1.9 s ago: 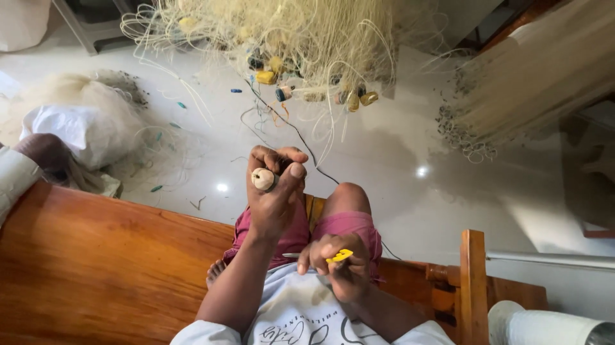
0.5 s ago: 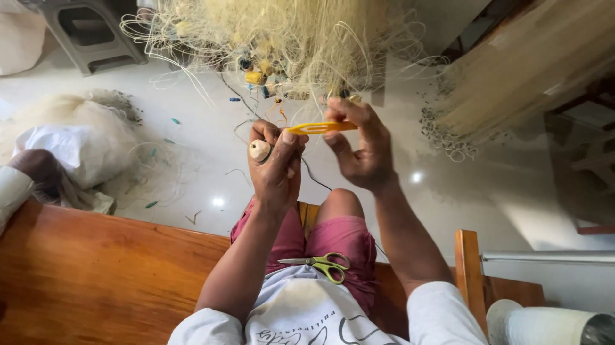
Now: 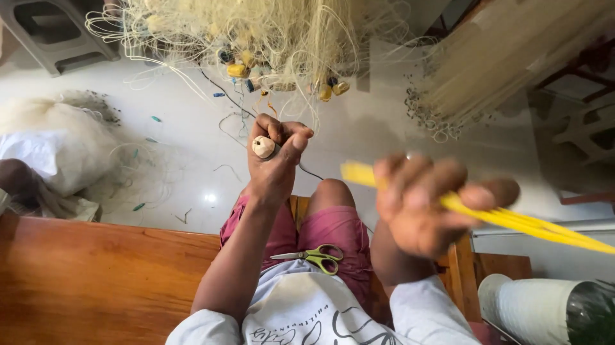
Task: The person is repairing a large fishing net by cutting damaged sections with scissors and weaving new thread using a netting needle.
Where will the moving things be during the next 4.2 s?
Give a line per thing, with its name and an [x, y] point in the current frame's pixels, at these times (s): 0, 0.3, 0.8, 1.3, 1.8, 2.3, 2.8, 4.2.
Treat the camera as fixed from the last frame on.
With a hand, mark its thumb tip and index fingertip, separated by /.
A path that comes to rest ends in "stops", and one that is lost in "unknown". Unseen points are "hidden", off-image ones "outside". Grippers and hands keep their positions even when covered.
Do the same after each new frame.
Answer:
yellow netting needle: [480, 210] [418, 246] [471, 195] [355, 112] [331, 102] [301, 162] [434, 188] [309, 84]
beige and gray net float: [264, 147] [267, 155] [241, 157] [229, 157] [227, 153] [240, 157] [246, 161] [204, 138]
left hand: [302, 137]/[276, 139] [307, 150]/[279, 148] [264, 150]/[254, 150] [250, 147]/[245, 149] [249, 147]/[245, 148] [257, 149]/[256, 146] [267, 153]/[263, 147] [231, 132]/[230, 140]
right hand: [450, 226]/[470, 204] [413, 259]/[415, 253] [469, 206]/[496, 190] [329, 121]/[315, 120] [309, 118]/[296, 129] [291, 178]/[280, 174] [434, 196]/[444, 182] [278, 99]/[269, 100]

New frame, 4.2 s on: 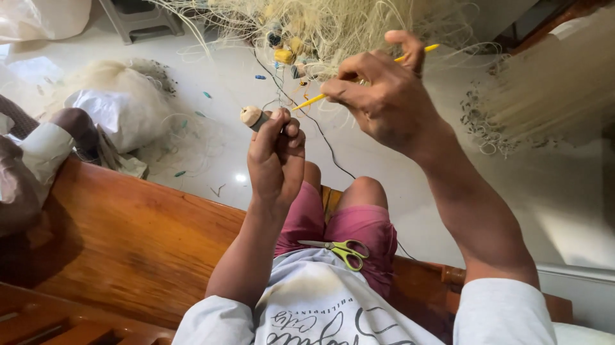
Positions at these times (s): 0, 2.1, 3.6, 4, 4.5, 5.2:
yellow netting needle: [365, 78] [353, 77] [352, 146] [348, 219] [497, 275] [346, 132]
beige and gray net float: [254, 118] [274, 134] [300, 136] [308, 137] [303, 140] [267, 136]
left hand: [280, 116]/[278, 124] [299, 140]/[304, 131] [295, 147]/[321, 154] [335, 155]/[331, 156] [346, 163]/[323, 160] [305, 145]/[294, 147]
right hand: [331, 89]/[323, 89] [358, 19]/[369, 48] [355, 161]/[360, 129] [354, 212]/[351, 210] [504, 284]/[481, 257] [352, 133]/[350, 125]

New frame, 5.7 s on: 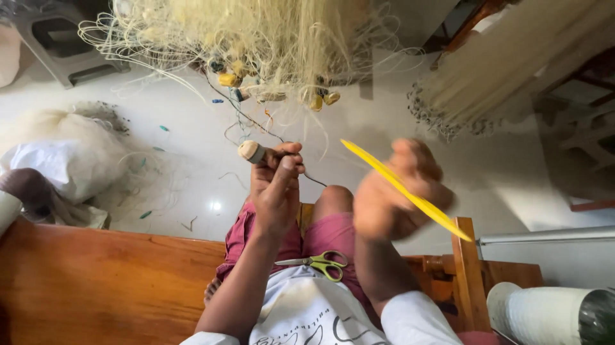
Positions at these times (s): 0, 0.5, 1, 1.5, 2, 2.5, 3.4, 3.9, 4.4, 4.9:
yellow netting needle: [406, 190] [320, 210] [294, 152] [277, 176] [331, 206] [297, 256] [300, 266] [321, 161] [296, 138] [497, 177]
beige and gray net float: [252, 151] [213, 151] [205, 164] [231, 166] [216, 162] [213, 158] [221, 178] [218, 170] [236, 153] [247, 132]
left hand: [291, 161]/[278, 163] [286, 160]/[247, 148] [276, 190]/[233, 165] [251, 169]/[256, 172] [255, 166]/[241, 166] [251, 167]/[239, 166] [272, 180]/[246, 186] [259, 158]/[241, 177] [277, 144]/[260, 164] [294, 134]/[269, 143]
right hand: [422, 198]/[433, 183] [323, 222]/[323, 202] [296, 152]/[292, 145] [284, 186]/[281, 165] [320, 213]/[314, 198] [287, 251]/[275, 247] [289, 260]/[275, 265] [338, 161]/[312, 134] [295, 145]/[300, 115] [475, 184]/[456, 167]

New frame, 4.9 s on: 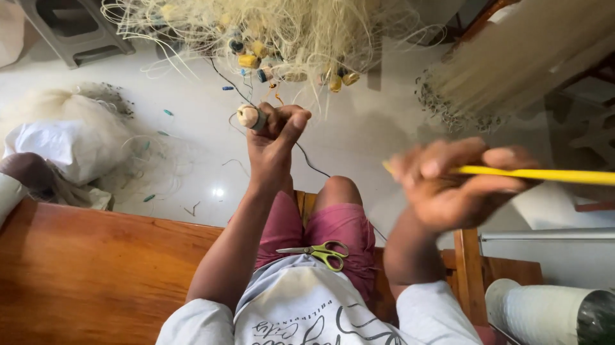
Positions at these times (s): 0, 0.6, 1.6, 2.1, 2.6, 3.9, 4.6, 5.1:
yellow netting needle: [509, 172] [363, 220] [345, 133] [317, 99] [292, 167] [299, 233] [450, 68] [312, 129]
beige and gray net float: [251, 117] [245, 128] [182, 145] [202, 128] [245, 113] [192, 132] [201, 112] [207, 116]
left hand: [299, 121]/[274, 130] [294, 132]/[265, 139] [227, 149]/[217, 148] [244, 144]/[234, 144] [267, 135]/[270, 134] [230, 164]/[222, 162] [229, 127]/[227, 145] [239, 126]/[236, 146]
right hand: [485, 179]/[466, 160] [344, 218]/[337, 210] [364, 144]/[340, 108] [292, 116]/[304, 106] [293, 174]/[286, 155] [298, 248]/[279, 230] [470, 64]/[430, 42] [313, 143]/[305, 119]

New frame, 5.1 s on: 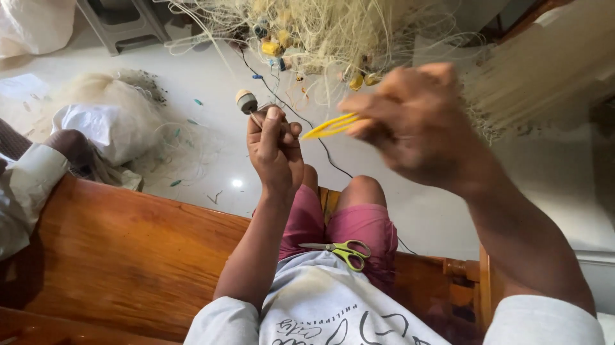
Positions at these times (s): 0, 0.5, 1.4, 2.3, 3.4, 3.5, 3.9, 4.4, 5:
yellow netting needle: [354, 119] [358, 99] [337, 127] [370, 76] [361, 101] [356, 97] [397, 36] [455, 140] [342, 148]
beige and gray net float: [246, 102] [249, 115] [274, 116] [259, 121] [259, 130] [261, 129] [267, 122] [266, 113] [263, 118]
left hand: [276, 114]/[271, 134] [276, 127]/[273, 147] [295, 129]/[292, 143] [282, 139]/[283, 151] [283, 149]/[287, 157] [283, 147]/[288, 154] [297, 143]/[293, 152] [310, 131]/[289, 147] [266, 146]/[279, 152]
right hand: [355, 133]/[346, 109] [321, 118]/[321, 106] [330, 129]/[329, 111] [348, 104]/[334, 116] [344, 37]/[374, 66] [340, 29]/[373, 57] [376, 13]/[360, 15] [417, 129]/[408, 128] [355, 146]/[347, 133]

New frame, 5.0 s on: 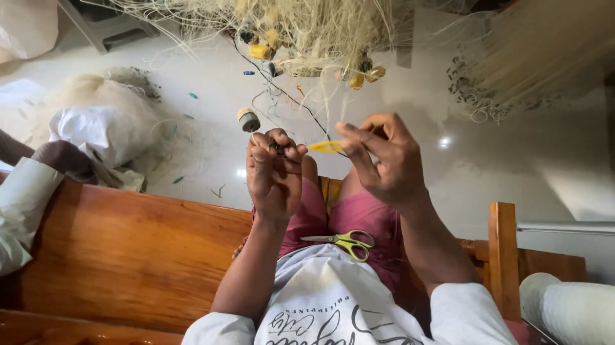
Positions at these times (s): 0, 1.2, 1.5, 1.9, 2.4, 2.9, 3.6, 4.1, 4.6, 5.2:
yellow netting needle: [334, 147] [378, 155] [390, 218] [427, 182] [325, 139] [345, 122] [360, 190] [338, 153] [331, 146] [386, 174]
beige and gray net float: [248, 120] [270, 107] [266, 111] [252, 112] [228, 125] [270, 123] [232, 120] [247, 122] [263, 123] [261, 111]
left hand: [254, 149]/[269, 154] [311, 136]/[301, 141] [311, 143]/[295, 147] [293, 144]/[275, 149] [275, 154]/[260, 159] [318, 150]/[301, 158] [292, 140]/[270, 150] [289, 150]/[273, 156] [290, 145]/[280, 157] [293, 148]/[287, 155]
right hand: [348, 144]/[339, 130] [372, 170]/[368, 149] [357, 226]/[342, 217] [387, 174]/[374, 164] [339, 141]/[330, 133] [335, 128]/[347, 98] [353, 200]/[346, 197] [347, 161]/[342, 147] [336, 152]/[336, 136] [380, 187]/[385, 168]

